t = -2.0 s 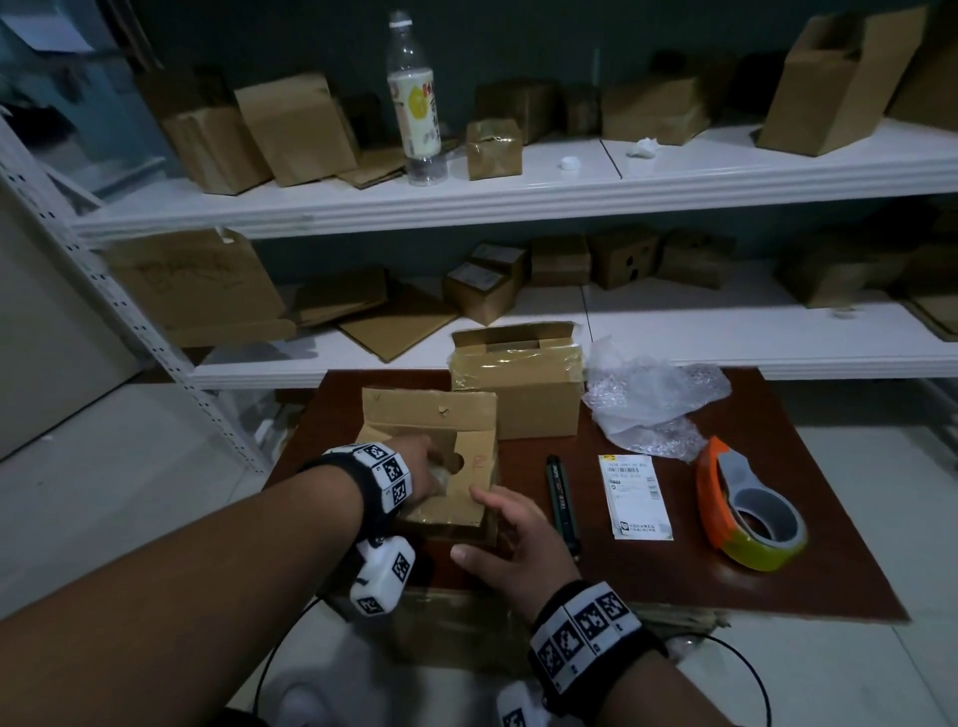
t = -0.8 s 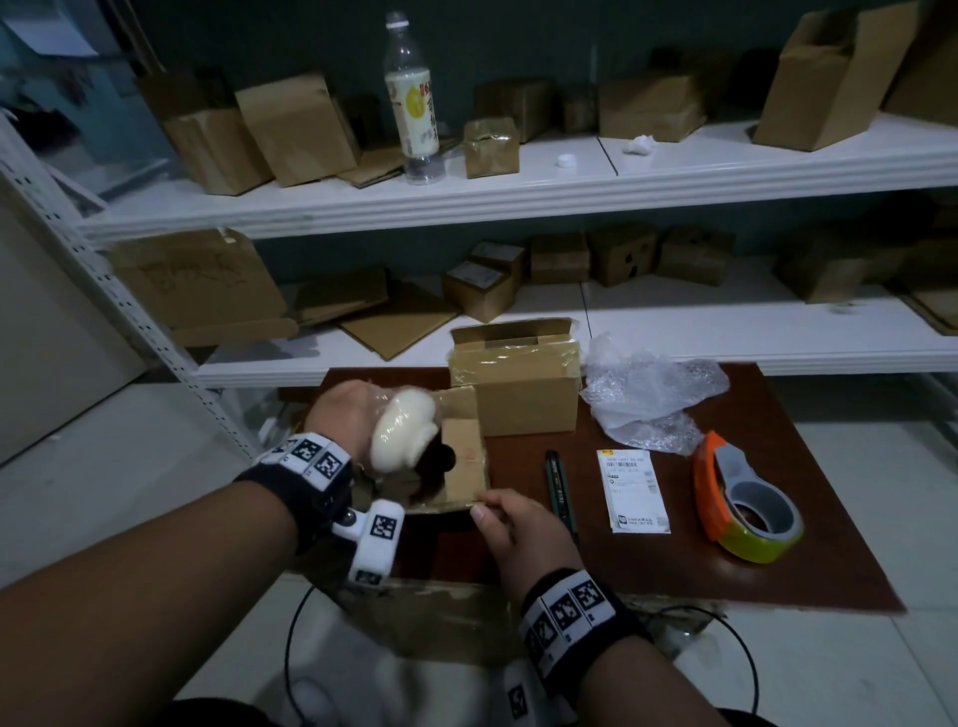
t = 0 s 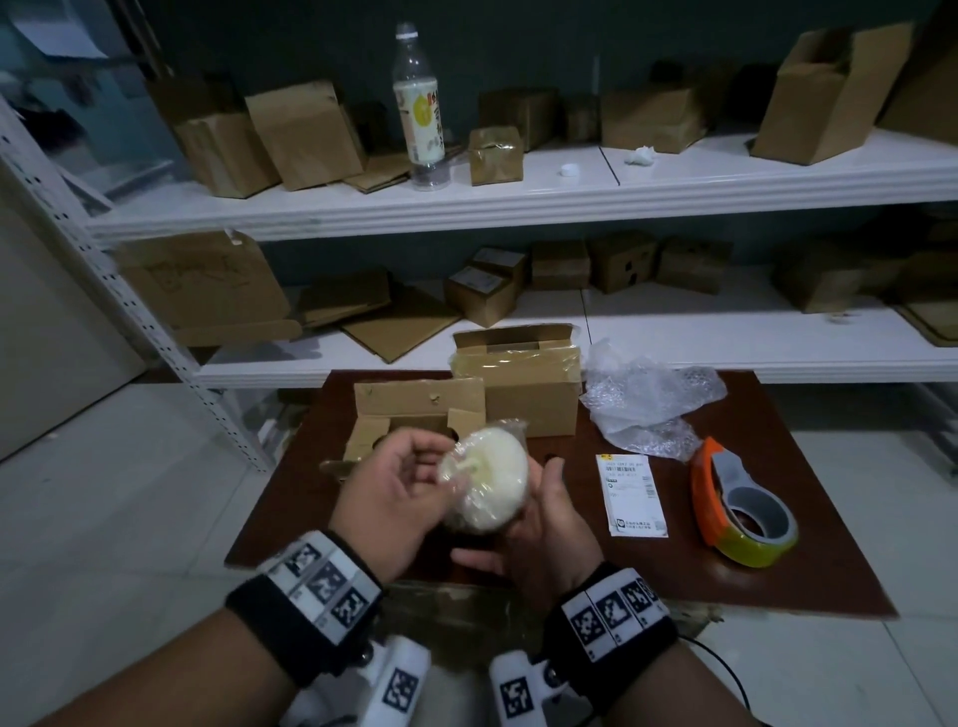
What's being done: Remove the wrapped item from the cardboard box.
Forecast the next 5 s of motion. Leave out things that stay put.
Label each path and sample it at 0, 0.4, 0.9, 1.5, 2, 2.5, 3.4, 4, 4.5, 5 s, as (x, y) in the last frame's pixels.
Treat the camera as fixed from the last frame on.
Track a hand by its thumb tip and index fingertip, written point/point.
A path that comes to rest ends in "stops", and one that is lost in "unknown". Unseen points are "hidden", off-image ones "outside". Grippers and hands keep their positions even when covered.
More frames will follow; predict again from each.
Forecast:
small cardboard box with worn tape: (407, 420) (436, 446) (435, 449) (428, 469) (411, 474) (379, 455) (378, 386) (360, 389) stops
cardboard box with clear tape on its flap: (518, 382) (518, 382) (518, 382) (518, 382) (518, 382) (518, 382) (518, 382) (517, 388) (468, 471) (463, 486)
round white item in plastic wrap: (485, 478) (556, 483) (545, 486) (551, 482) (543, 483) (551, 483) (570, 479) (577, 473) (614, 471) (609, 473)
left hand: (465, 492)/(455, 453) (465, 465)/(435, 408) (463, 475)/(458, 444) (456, 446)/(419, 388) (455, 509)/(433, 429) (400, 450)/(376, 429) (387, 376)/(374, 351) (482, 377)/(481, 363) (438, 468)/(439, 457) (425, 519)/(435, 494)
right hand: (548, 453)/(492, 453) (589, 448)/(557, 468) (566, 451)/(535, 464) (577, 448)/(545, 453) (567, 448)/(535, 458) (572, 447)/(541, 458) (595, 446)/(561, 453) (603, 440)/(570, 451) (658, 443)/(620, 443) (654, 448)/(609, 447)

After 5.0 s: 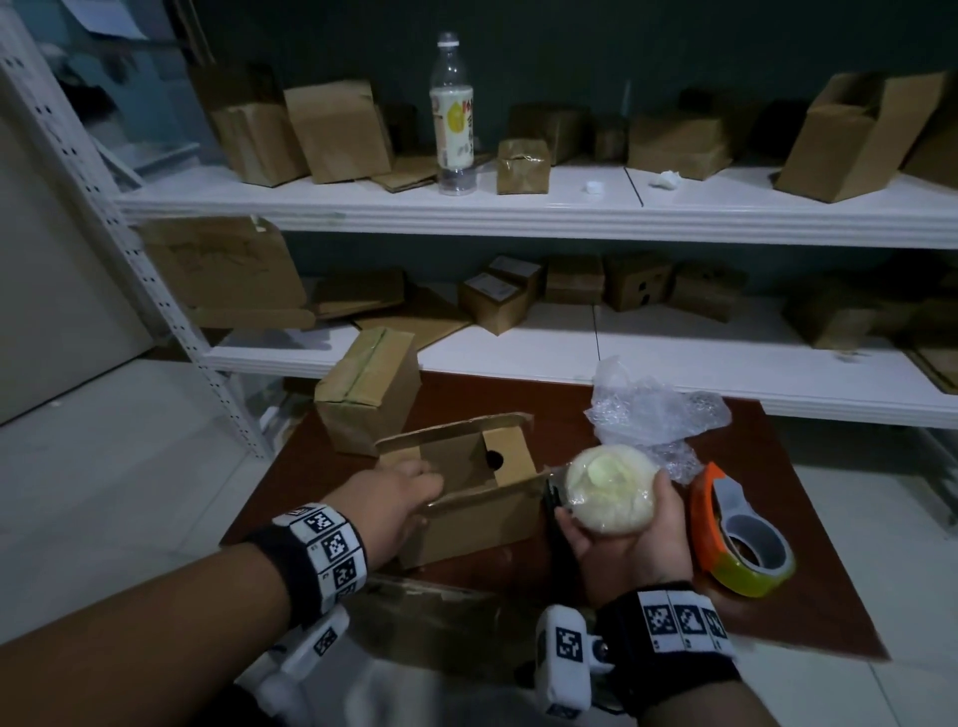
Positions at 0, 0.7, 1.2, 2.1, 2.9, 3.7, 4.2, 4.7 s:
cardboard box with clear tape on its flap: (464, 489) (440, 499) (459, 494) (463, 493) (461, 486) (448, 465) (454, 459) (456, 456)
round white item in plastic wrap: (611, 489) (493, 451) (463, 456) (455, 459) stops
left hand: (426, 517)/(437, 494) (422, 524)/(456, 486) (414, 517)/(422, 506) (446, 542)/(441, 509) (420, 515)/(397, 468) (532, 517)/(474, 500) (488, 498)/(494, 469) (498, 517)/(491, 444)
right hand: (658, 467)/(613, 463) (472, 466)/(520, 418) (444, 505)/(483, 470) (491, 528)/(512, 478) (493, 527)/(501, 487) (549, 478)/(546, 466) (521, 488)/(518, 468) (516, 503)/(519, 471)

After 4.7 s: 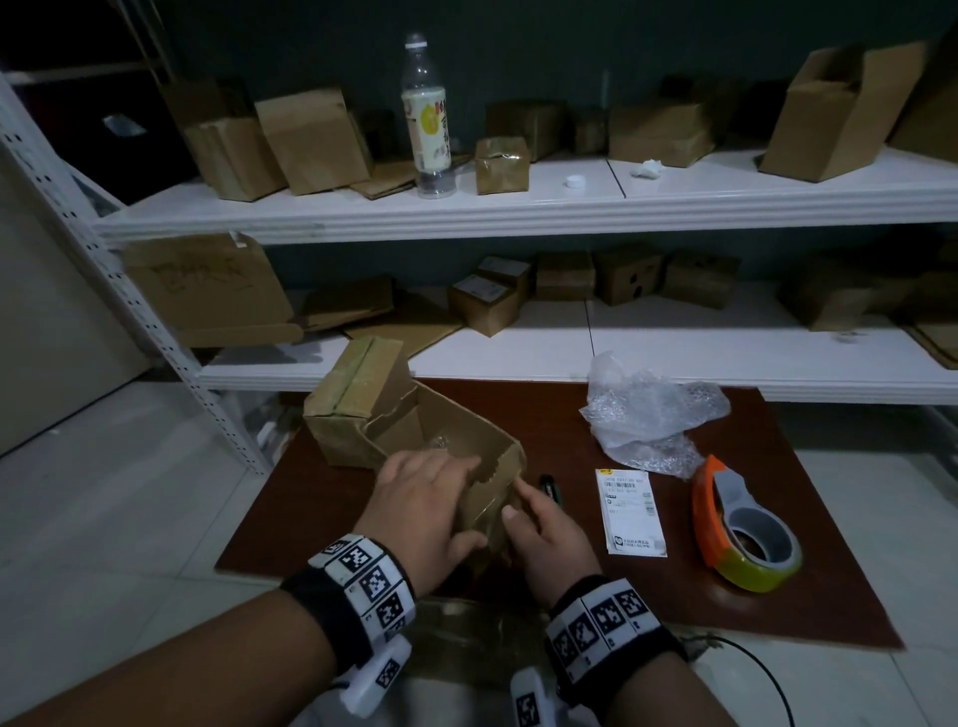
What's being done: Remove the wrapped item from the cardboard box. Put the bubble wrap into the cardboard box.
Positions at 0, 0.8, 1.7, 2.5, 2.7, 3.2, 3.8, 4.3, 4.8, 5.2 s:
cardboard box with clear tape on its flap: (448, 465) (451, 467) (325, 463) stops
larger bubble wrap sheet: (650, 417) (650, 417) (650, 417) (663, 405) (662, 378) (513, 481) (413, 619) (533, 565) (469, 578) (410, 608)
smaller bubble wrap sheet: hidden hidden hidden hidden hidden (472, 407) (296, 508) (244, 521) (243, 648) (227, 680)
left hand: (491, 527)/(480, 452) (452, 475)/(437, 454) (619, 498)/(619, 488) (654, 425)/(646, 381) (635, 416)/(627, 357) (452, 484)/(432, 402) (192, 517)/(225, 530) (148, 505)/(115, 502) (237, 585)/(313, 541) (283, 554)/(289, 594)
right hand: (509, 512)/(512, 477) (528, 504)/(534, 482) (670, 504)/(669, 501) (676, 490)/(673, 487) (674, 472)/(657, 484) (594, 473)/(620, 454) (434, 556)/(435, 527) (533, 516)/(527, 527) (467, 530)/(437, 538) (440, 554)/(479, 572)

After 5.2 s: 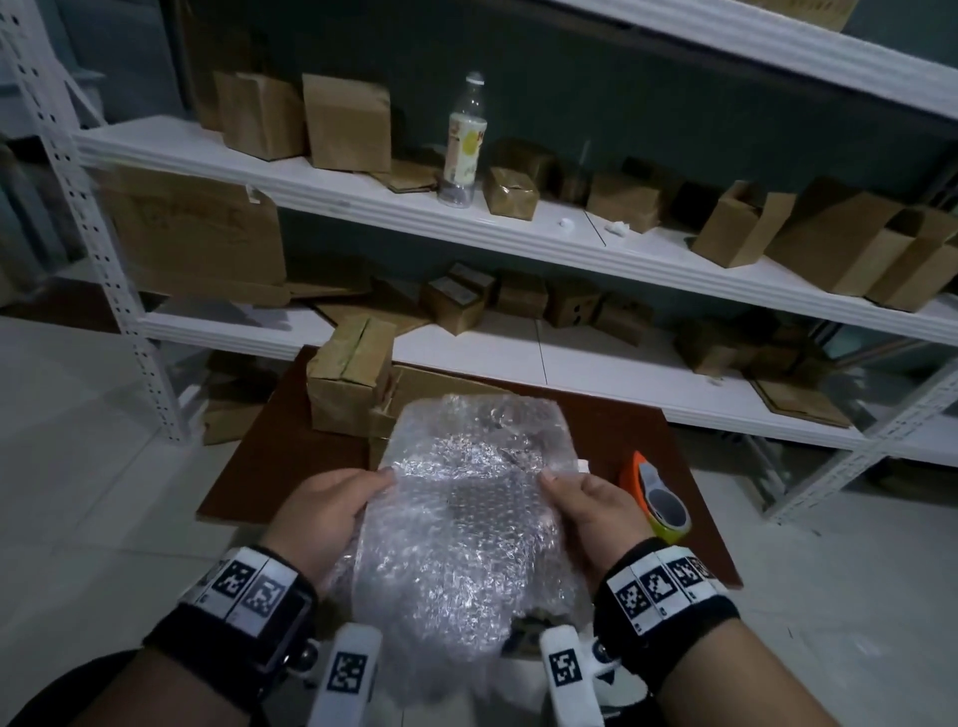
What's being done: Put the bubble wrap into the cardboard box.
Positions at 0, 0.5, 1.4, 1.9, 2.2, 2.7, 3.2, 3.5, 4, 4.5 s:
larger bubble wrap sheet: (472, 525) (441, 526) (539, 368) (451, 393) (431, 399) (434, 409) (440, 424) (435, 416) hidden hidden
smaller bubble wrap sheet: (353, 562) (393, 534) (363, 442) (326, 392) (325, 375) (335, 380) (339, 389) (334, 383) (372, 401) (418, 393)
left hand: (392, 472)/(404, 500) (414, 470)/(412, 504) (286, 413)/(290, 408) (248, 398)/(303, 379) (275, 370)/(303, 363) (293, 361)/(320, 362) (288, 373)/(317, 364) (292, 367)/(321, 357) (337, 383)/(341, 387) (342, 375)/(329, 353)
right hand: (530, 474)/(535, 496) (458, 537)/(469, 431) (556, 369)/(552, 377) (483, 367)/(461, 361) (437, 412)/(470, 422) (454, 423)/(454, 410) (447, 452)/(452, 453) (453, 422)/(455, 423) (385, 402)/(375, 318) (427, 370)/(446, 378)

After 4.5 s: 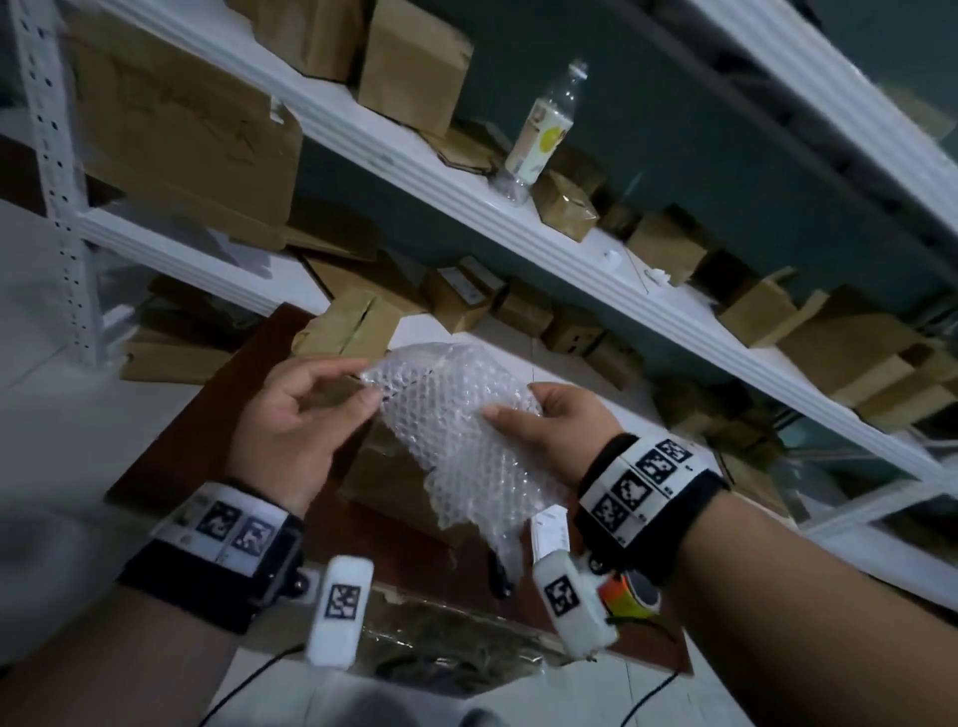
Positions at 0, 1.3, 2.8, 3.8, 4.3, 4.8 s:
cardboard box with clear tape on its flap: (401, 480) (438, 456) (428, 445) (427, 446) (439, 448) (459, 457)
smaller bubble wrap sheet: (464, 438) (448, 424) (409, 424) (417, 439) (421, 446) (421, 446)
left hand: (379, 396)/(363, 359) (418, 463)/(418, 430) (401, 459)/(396, 404) (401, 459)/(393, 399) (404, 460)/(394, 401) (410, 478)/(384, 399)
right hand: (480, 410)/(493, 421) (441, 415)/(451, 400) (402, 459)/(368, 462) (394, 468)/(398, 463) (458, 394)/(428, 395) (566, 459)/(563, 443)

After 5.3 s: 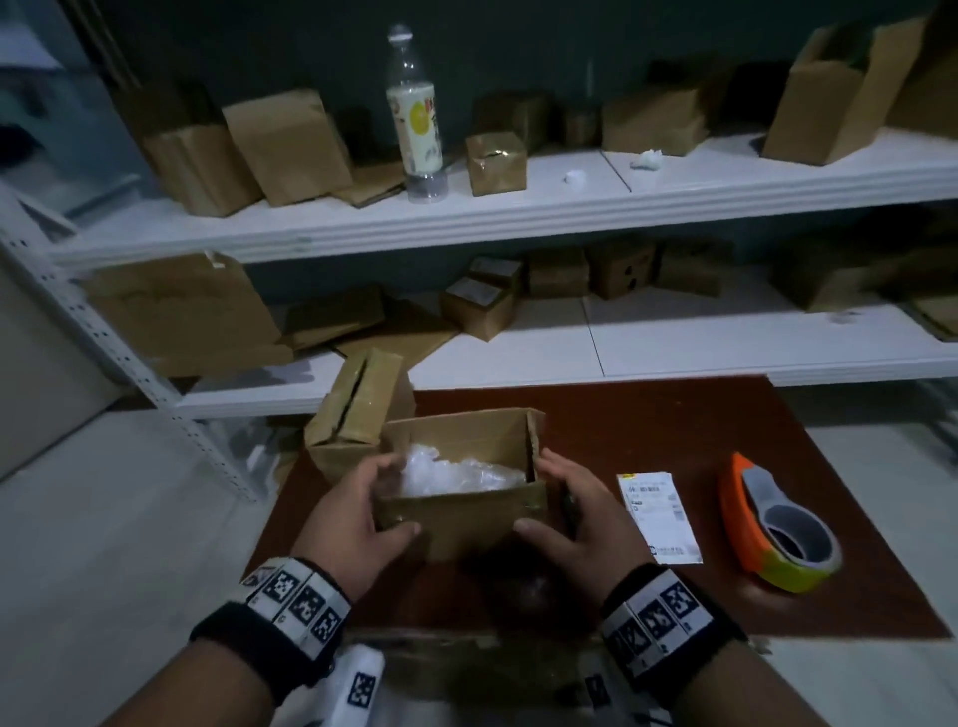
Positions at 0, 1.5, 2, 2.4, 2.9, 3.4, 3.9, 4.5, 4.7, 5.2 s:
cardboard box with clear tape on its flap: (461, 487) (504, 508) (509, 502) (507, 495) (516, 497) (512, 492) (509, 493) (509, 498) (509, 498) (518, 505)
left hand: (418, 534)/(403, 459) (459, 538)/(444, 483) (463, 500)/(444, 502) (476, 484)/(445, 464) (476, 486)/(485, 423) (515, 536)/(488, 451) (509, 544)/(487, 451) (501, 550)/(491, 457) (502, 552)/(489, 455) (515, 537)/(493, 445)
right hand: (514, 529)/(529, 458) (545, 546)/(551, 481) (567, 511)/(576, 459) (555, 519)/(566, 453) (557, 514)/(552, 478) (532, 531)/(571, 452) (553, 501)/(599, 443) (562, 462)/(575, 437) (571, 466)/(579, 445) (700, 457)/(655, 461)

